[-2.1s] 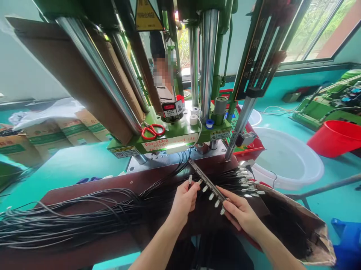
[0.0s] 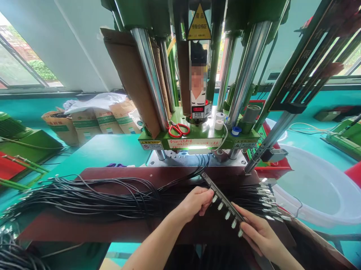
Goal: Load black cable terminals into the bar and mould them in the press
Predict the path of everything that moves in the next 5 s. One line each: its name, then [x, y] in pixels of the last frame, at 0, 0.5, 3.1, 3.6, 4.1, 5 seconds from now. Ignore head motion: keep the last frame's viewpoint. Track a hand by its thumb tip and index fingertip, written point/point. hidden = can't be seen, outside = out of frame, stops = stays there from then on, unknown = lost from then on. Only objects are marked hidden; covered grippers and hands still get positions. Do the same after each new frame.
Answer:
long metal terminal bar: [223, 199] [232, 200] [208, 173] stops
long metal terminal bar: hidden hidden hidden hidden [200, 144] [206, 161]
bunch of black cables with terminals: [219, 218] [224, 213] [211, 184] stops
bunch of black cables with terminals: [199, 165] [199, 165] [203, 156] [199, 153] [204, 156] [83, 137]
left hand: [214, 189]/[204, 203] [205, 187]/[205, 189] [202, 148]/[204, 148] [201, 144]/[203, 139] [214, 156]/[219, 157] [95, 128]/[99, 130]
right hand: [241, 221]/[231, 204] [249, 215]/[239, 202] unknown

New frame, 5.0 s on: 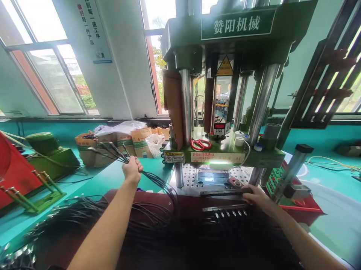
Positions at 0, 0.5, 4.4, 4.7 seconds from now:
long metal terminal bar: [226, 208] [226, 208] [216, 176] [216, 176]
bunch of black cables with terminals: [229, 222] [229, 222] [220, 192] [220, 192]
bunch of black cables with terminals: [130, 162] [161, 179] [165, 178] [165, 178]
left hand: [136, 154]/[139, 156] [158, 167]/[155, 168] [215, 173]/[217, 173] [213, 174]/[216, 173]
right hand: [243, 193]/[242, 190] [251, 199]/[243, 196] [215, 170]/[215, 168] unknown

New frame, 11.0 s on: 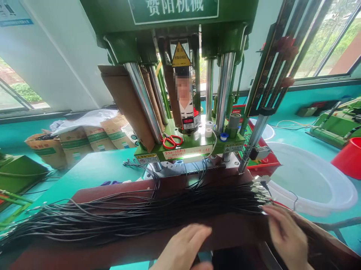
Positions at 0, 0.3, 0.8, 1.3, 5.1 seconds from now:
left hand: [208, 268]/[212, 232] [222, 194]/[219, 179] [221, 184]/[222, 180] [222, 179]/[214, 180] [186, 211]/[194, 198]
right hand: [271, 217]/[264, 211] [252, 218]/[243, 215] [249, 218]/[240, 216] [249, 220]/[239, 219] [263, 182]/[261, 180]

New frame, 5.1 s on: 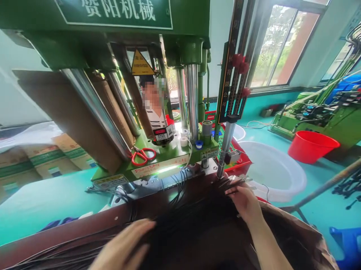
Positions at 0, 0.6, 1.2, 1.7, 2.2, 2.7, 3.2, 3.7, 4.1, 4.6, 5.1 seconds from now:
long metal terminal bar: hidden hidden hidden hidden hidden [204, 172] [201, 188] [219, 194] [217, 194] [213, 193] [213, 196]
bunch of black cables with terminals: [231, 187] [238, 200] [239, 199] [232, 242] [222, 251] [193, 217] [189, 225] [213, 224] [213, 222] [211, 222] [207, 221]
left hand: [162, 239]/[170, 220] [197, 205]/[199, 202] [202, 218]/[207, 218] outside/[225, 269] [230, 234]/[233, 248] [200, 211]/[199, 218] [196, 219]/[195, 223] [225, 219]/[218, 225] [226, 219]/[218, 225] [219, 214]/[215, 223] [222, 216]/[215, 225]
right hand: [237, 185]/[235, 183] [243, 195]/[241, 199] [243, 195]/[235, 189] [228, 252]/[210, 255] [209, 230]/[193, 215] [202, 178]/[198, 174] [214, 199]/[213, 200] [230, 209]/[221, 204] [229, 213]/[221, 204] stops

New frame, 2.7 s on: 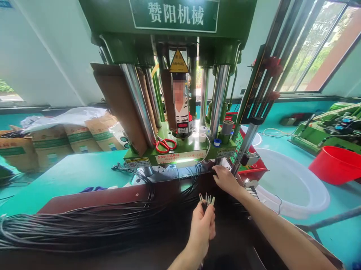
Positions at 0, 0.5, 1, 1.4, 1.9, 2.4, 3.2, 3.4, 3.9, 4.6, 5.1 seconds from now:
long metal terminal bar: [217, 170] [214, 184] [232, 192] [230, 192] [226, 191] [226, 193] [222, 193] [226, 194] [223, 197] [225, 198] [224, 201]
bunch of black cables with terminals: [206, 207] [202, 214] [225, 218] [225, 215] [223, 216] [220, 213] [218, 213] [215, 209] [215, 208] [209, 206] [210, 206]
left hand: [215, 202]/[211, 210] [210, 208]/[207, 213] [238, 215]/[229, 220] [239, 215]/[229, 220] [232, 210]/[226, 218] [235, 212]/[226, 220] [231, 209]/[226, 216] [220, 204]/[218, 209] [226, 204]/[223, 212] [212, 196]/[212, 205] [221, 200]/[218, 208]
right hand: [216, 176]/[211, 171] [226, 196]/[225, 197] [243, 208]/[233, 202] [241, 211]/[233, 203] [239, 211]/[232, 202] [240, 212]/[232, 203] [237, 214]/[228, 204] [239, 212]/[232, 203] [238, 215]/[229, 206] [241, 219]/[233, 207] [242, 220]/[231, 208]

